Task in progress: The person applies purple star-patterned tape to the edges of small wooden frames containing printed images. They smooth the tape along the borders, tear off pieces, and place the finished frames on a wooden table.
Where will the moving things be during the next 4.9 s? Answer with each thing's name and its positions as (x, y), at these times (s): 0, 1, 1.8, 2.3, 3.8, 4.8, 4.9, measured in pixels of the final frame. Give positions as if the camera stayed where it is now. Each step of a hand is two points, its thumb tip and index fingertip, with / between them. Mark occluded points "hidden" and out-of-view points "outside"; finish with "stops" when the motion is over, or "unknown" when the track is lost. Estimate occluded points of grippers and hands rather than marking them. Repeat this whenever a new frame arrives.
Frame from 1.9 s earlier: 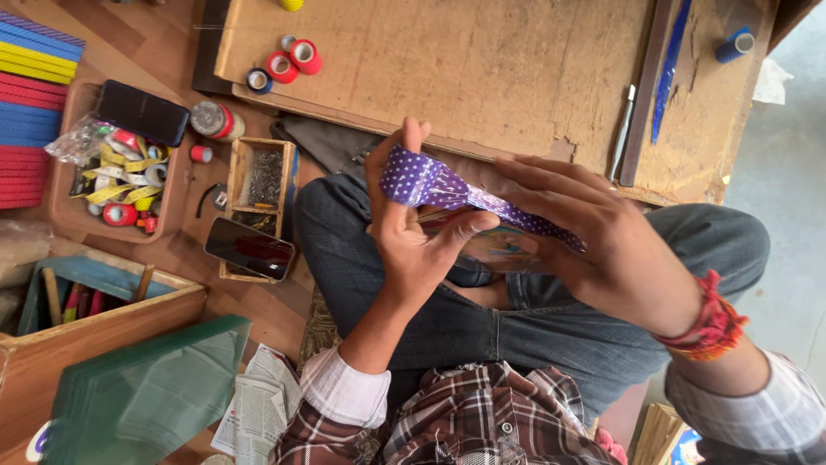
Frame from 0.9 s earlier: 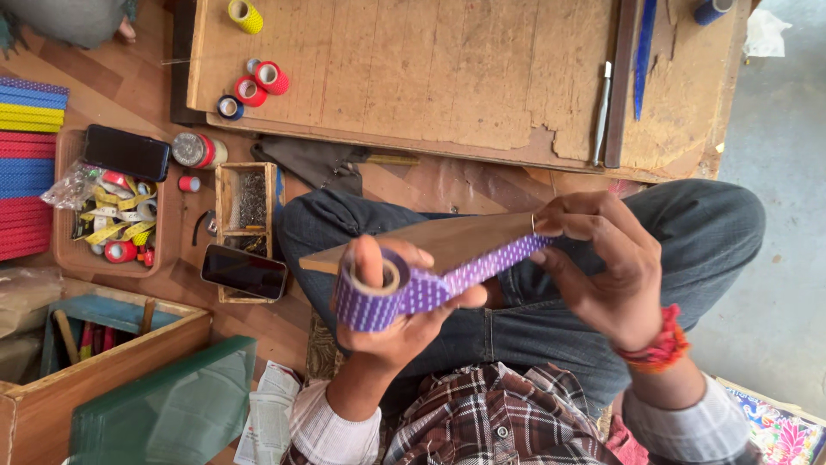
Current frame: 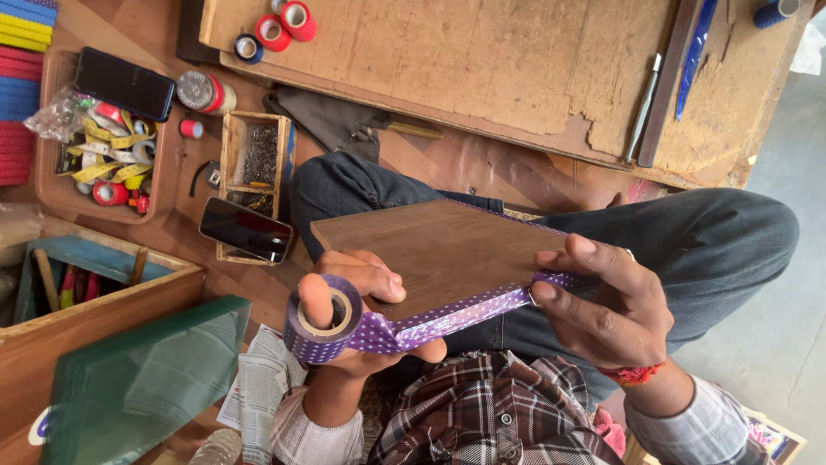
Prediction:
purple star-patterned tape roll: (321, 318) (320, 365) (771, 212) (489, 31) (398, 45) (387, 51) (389, 52)
wooden frame with red and yellow deity picture: (439, 261) (408, 292) (587, 238) (598, 187) (541, 170) (527, 175) (529, 178)
left hand: (444, 355)/(372, 275) (437, 401)/(321, 333) (800, 326)/outside (522, 73)/(479, 60) (460, 56)/(443, 49) (448, 67)/(425, 50) (445, 64)/(429, 49)
right hand: (526, 283)/(541, 284) (508, 337)/(510, 306) (662, 304)/(705, 273) (682, 224)/(707, 199) (702, 182)/(700, 162) (501, 121)/(499, 63) (441, 98)/(457, 51)

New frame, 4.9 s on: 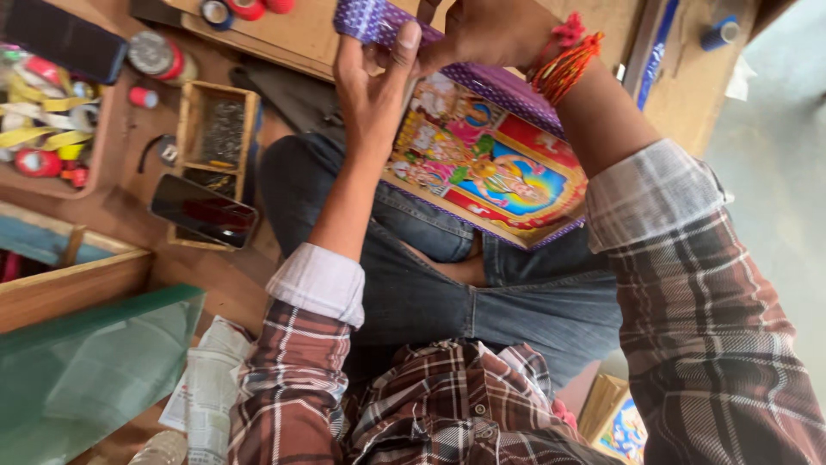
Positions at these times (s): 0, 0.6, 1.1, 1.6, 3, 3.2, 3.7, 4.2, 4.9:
purple star-patterned tape roll: (360, 17) (347, 46) (369, 28) (377, 22) (384, 49) (385, 49) (395, 56) (744, 72) (701, 122)
wooden frame with red and yellow deity picture: (490, 155) (496, 175) (525, 177) (529, 156) (535, 171) (534, 173) (553, 185) (514, 128) (585, 175)
left hand: (415, 34)/(401, 20) (423, 76)/(349, 12) (431, 52)/outside (442, 45)/outside (445, 59)/(390, 20) (447, 61)/(388, 19) (456, 69)/(398, 17) (748, 147)/outside (721, 198)/(706, 103)
right hand: (410, 70)/(427, 26) (491, 108)/(514, 121) (461, 109)/(480, 39) (600, 168)/(656, 117) (483, 120)/(467, 74) (579, 172)/(577, 122) (660, 228)/(682, 206) (562, 252)/(578, 243) (646, 210)/(646, 184)

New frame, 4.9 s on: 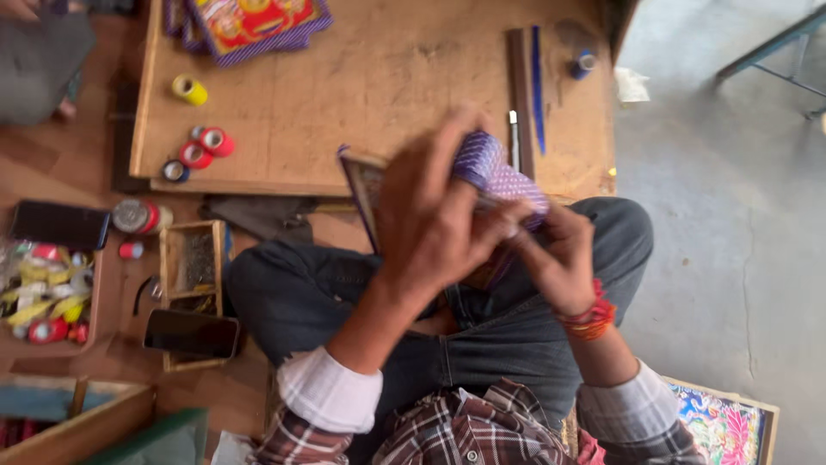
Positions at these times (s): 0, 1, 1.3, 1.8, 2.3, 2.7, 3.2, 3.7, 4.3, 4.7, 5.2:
purple star-patterned tape roll: (475, 160) (259, 154) (259, 162) (254, 168) (248, 173) (243, 178) (225, 189) (243, 186) (251, 179) (253, 184) (203, 271)
wooden frame with red and yellow deity picture: (432, 220) (413, 221) (406, 226) (404, 230) (395, 232) (386, 246) (384, 245) (405, 238) (419, 222) (411, 225) (380, 288)
left hand: (515, 210)/(474, 146) (330, 168)/(258, 129) (329, 170)/(255, 135) (326, 172)/(244, 144) (316, 176)/(238, 148) (302, 186)/(229, 148) (307, 196)/(214, 158) (317, 184)/(238, 158) (315, 174)/(250, 139) (320, 180)/(255, 152) (260, 271)/(201, 232)
right hand: (508, 231)/(500, 210) (511, 200)/(513, 192) (496, 211)/(518, 171) (536, 180)/(543, 180) (519, 202)/(509, 155) (330, 204)/(322, 148) (474, 172)/(488, 187) (509, 184)/(514, 196) (356, 214)/(327, 162) (507, 211)/(500, 179) (515, 152)/(511, 144)

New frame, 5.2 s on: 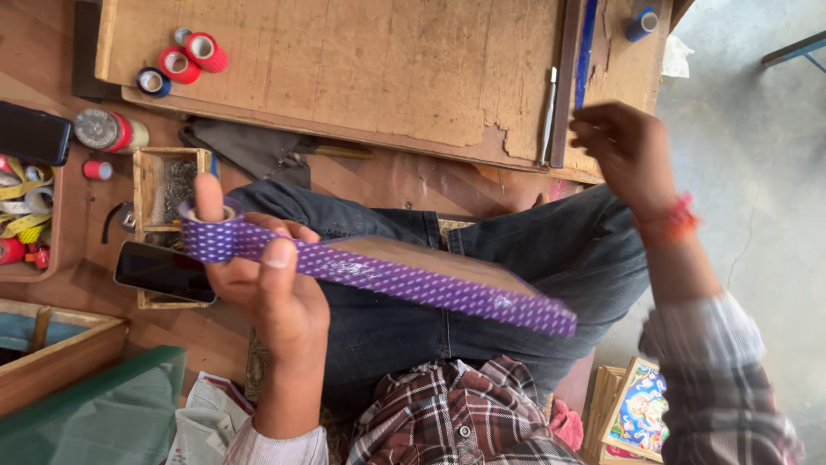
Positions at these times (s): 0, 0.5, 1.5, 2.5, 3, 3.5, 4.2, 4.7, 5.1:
purple star-patterned tape roll: (210, 231) (263, 206) (222, 221) (439, 202) (352, 221) (339, 199) (299, 166) (134, 146) (186, 104)
wooden frame with red and yellow deity picture: (419, 274) (340, 299) (190, 372) (450, 327) (386, 358) (384, 349) (475, 303) (343, 206) (366, 146)
slim metal cutter knife: (547, 116) (547, 116) (473, 74) (543, 115) stops
left hand: (283, 240)/(207, 179) (340, 245)/(283, 163) (331, 277)/(218, 178) (453, 287)/(486, 173) (373, 347)/(387, 166) (417, 308)/(351, 153) (376, 246)/(302, 122) (178, 158)/(129, 111) (223, 102)/(216, 107)
right hand: (577, 127)/(574, 116) (479, 76)/(499, 33) (358, 180)/(363, 119) (470, 315)/(470, 272) (457, 352)/(443, 300) (427, 337)/(408, 282) (585, 290)/(602, 266) (468, 268)/(466, 256) (492, 193)/(483, 178)

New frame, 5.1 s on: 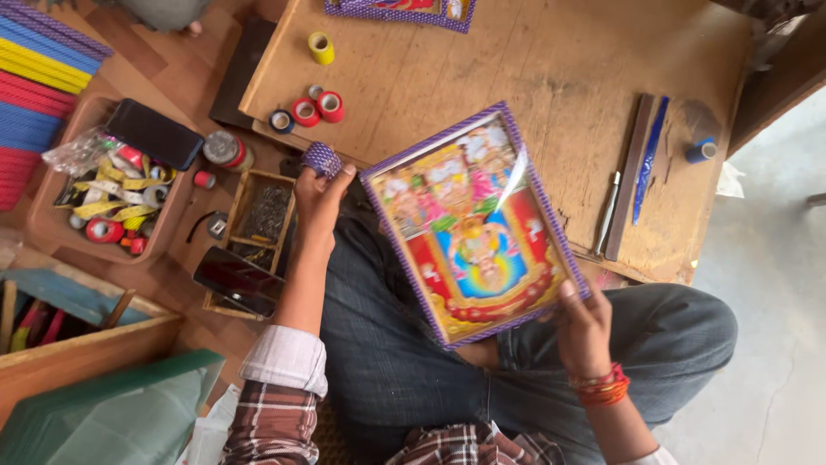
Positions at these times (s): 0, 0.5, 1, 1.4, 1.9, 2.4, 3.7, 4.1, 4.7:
purple star-patterned tape roll: (321, 160) (353, 147) (355, 142) (356, 148) (354, 144) (353, 142) (351, 152) (361, 149) (354, 150)
wooden frame with red and yellow deity picture: (471, 226) (612, 49) (594, 68) stops
wooden frame with blue and pink lotus goddess picture: hidden hidden hidden hidden hidden hidden outside (815, 291) (584, 128)
left hand: (351, 164)/(341, 166) (375, 150)/(357, 154) (380, 143)/(357, 145) (381, 153)/(358, 147) (373, 151)/(356, 139) (364, 153)/(346, 126) (390, 157)/(373, 140) (384, 161)/(371, 145) (151, 396)/(90, 407)
right hand: (567, 286)/(558, 271) (596, 81)/(590, 76) (512, 44)/(520, 34) (532, 124)/(558, 95) (536, 134)/(557, 102) (560, 146)/(591, 107) (686, 454)/outside (812, 369)/outside (604, 217)/(615, 189)

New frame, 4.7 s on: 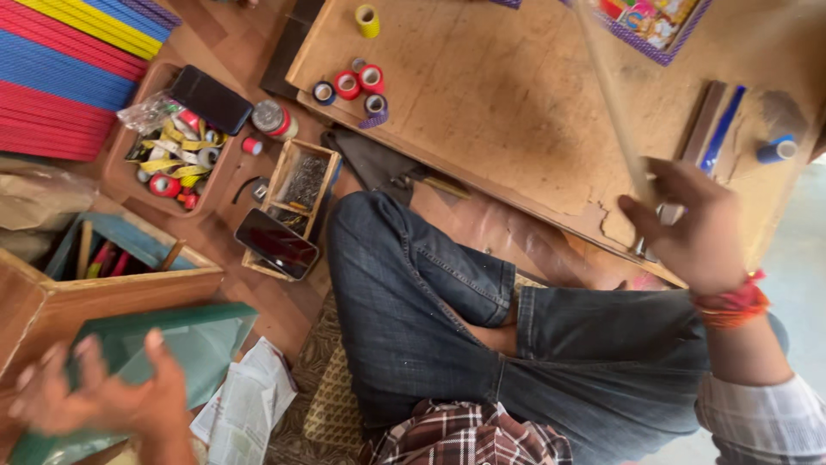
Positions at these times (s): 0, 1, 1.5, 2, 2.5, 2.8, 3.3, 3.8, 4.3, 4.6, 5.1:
wooden frame with blue and pink lotus goddess picture: (613, 103) (506, 167) (506, 167) (506, 167) (506, 167) (506, 167) (506, 167) (506, 167) (506, 167) (506, 167) (503, 151)
clear glass pane: hidden hidden hidden (665, 302) (677, 332) (664, 322) (645, 318) (681, 339) (734, 376) (525, 228) (502, 154)
left hand: (155, 335)/(98, 336) outside (553, 251)/(568, 255) (668, 267)/(685, 245) (619, 271)/(634, 230) (606, 261)/(621, 222) (611, 266)/(625, 228) (605, 277)/(630, 243) (693, 362)/(712, 361) (531, 261)/(538, 231) (414, 178)/(413, 146)
right hand: (625, 205)/(642, 174) (506, 275)/(508, 253) (798, 449)/outside (597, 370)/(679, 285) (666, 301)/(725, 238) (653, 304)/(724, 257) (708, 353)/(758, 297) outside/(620, 353) outside outside (568, 210)/(579, 188)

